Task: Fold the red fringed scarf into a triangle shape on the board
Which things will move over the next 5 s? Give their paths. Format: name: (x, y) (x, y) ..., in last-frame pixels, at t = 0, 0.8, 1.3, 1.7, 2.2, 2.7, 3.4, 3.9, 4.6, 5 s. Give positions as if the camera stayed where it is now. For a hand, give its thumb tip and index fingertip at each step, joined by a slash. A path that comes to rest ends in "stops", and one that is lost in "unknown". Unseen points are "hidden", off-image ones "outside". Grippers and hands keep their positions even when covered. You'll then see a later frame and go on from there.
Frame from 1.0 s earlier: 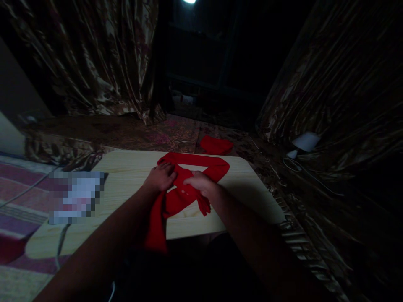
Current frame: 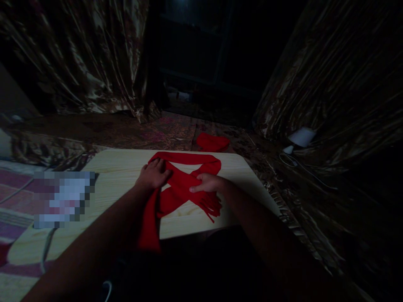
red fringed scarf: (181, 182) (186, 182) (183, 177) (177, 176) (184, 183) (170, 185) (203, 178) (202, 176) (205, 176) (208, 175)
left hand: (170, 169)/(164, 160) (175, 170)/(169, 163) (170, 169)/(169, 165) (161, 163)/(160, 164) (152, 159)/(154, 162) (148, 156)/(155, 156) (181, 186)/(186, 177) (183, 183)/(186, 174) (192, 187)/(196, 171) (196, 196)/(203, 184)

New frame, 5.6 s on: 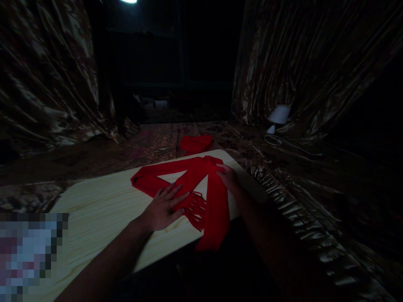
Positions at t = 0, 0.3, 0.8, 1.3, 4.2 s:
red fringed scarf: (192, 180) (192, 181) (193, 182) (192, 183) (174, 189)
left hand: (183, 210)/(189, 193) (184, 216)/(190, 196) (184, 213)/(190, 197) (179, 207)/(185, 193) (133, 166)/(130, 166)
right hand: (217, 172)/(215, 165) (217, 172)/(215, 165) (218, 172)/(216, 166) (220, 171)/(219, 165) (200, 154)/(198, 150)

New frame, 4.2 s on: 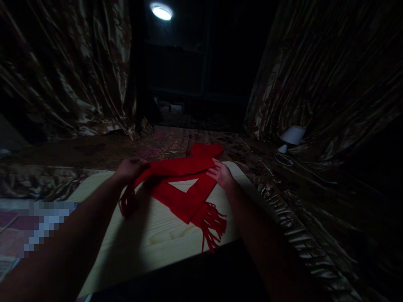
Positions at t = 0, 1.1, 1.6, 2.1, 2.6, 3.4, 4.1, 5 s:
right hand: (213, 164)/(211, 160) (204, 175)/(205, 166) (204, 176)/(205, 166) (206, 174)/(206, 164) (182, 182)/(177, 181) (182, 179)/(180, 181) (186, 177)/(185, 178) unknown

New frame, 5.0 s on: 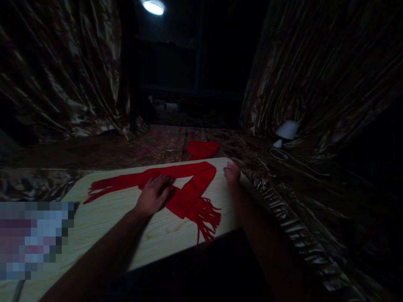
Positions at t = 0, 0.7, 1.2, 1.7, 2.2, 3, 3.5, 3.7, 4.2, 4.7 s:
red fringed scarf: (176, 194) (173, 188) (171, 188) (170, 187) (169, 188) (172, 192) (173, 192) (172, 193) (173, 193) (167, 191)
left hand: (171, 189)/(173, 180) (187, 210)/(189, 193) (187, 211)/(189, 193) (187, 211)/(189, 194) (187, 211)/(189, 194) (181, 215)/(184, 198) (182, 213)/(185, 196) stops

